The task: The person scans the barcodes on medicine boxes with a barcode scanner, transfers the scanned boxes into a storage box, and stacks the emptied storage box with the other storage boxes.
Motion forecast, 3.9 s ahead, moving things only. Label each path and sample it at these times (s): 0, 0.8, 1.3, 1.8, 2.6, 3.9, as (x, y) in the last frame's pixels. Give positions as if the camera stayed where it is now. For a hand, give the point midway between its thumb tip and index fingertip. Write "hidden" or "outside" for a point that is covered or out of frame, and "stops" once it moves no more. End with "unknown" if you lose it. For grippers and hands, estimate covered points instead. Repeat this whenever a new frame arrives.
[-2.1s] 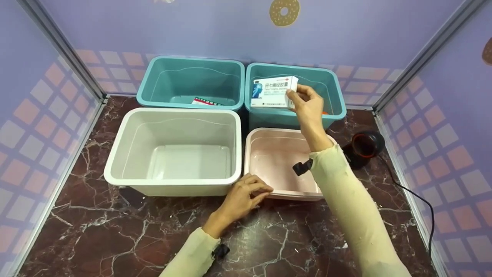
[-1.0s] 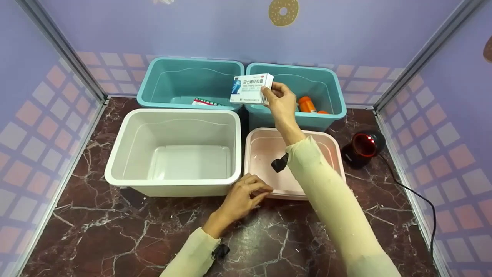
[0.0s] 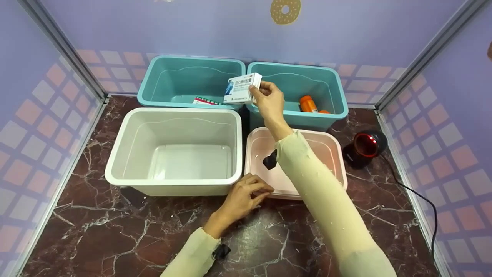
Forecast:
right hand: (251, 83) (243, 84) (244, 86) (250, 91) (269, 100) (312, 124)

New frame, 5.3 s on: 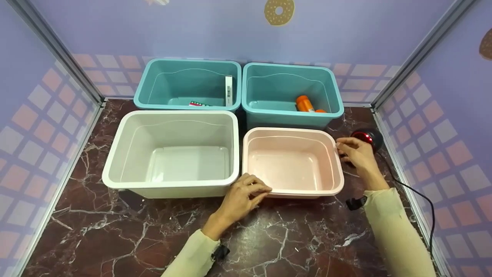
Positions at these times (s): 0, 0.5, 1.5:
pink plastic storage box: (292, 162) (292, 163) (303, 159)
right hand: (333, 140) (332, 141) (345, 134)

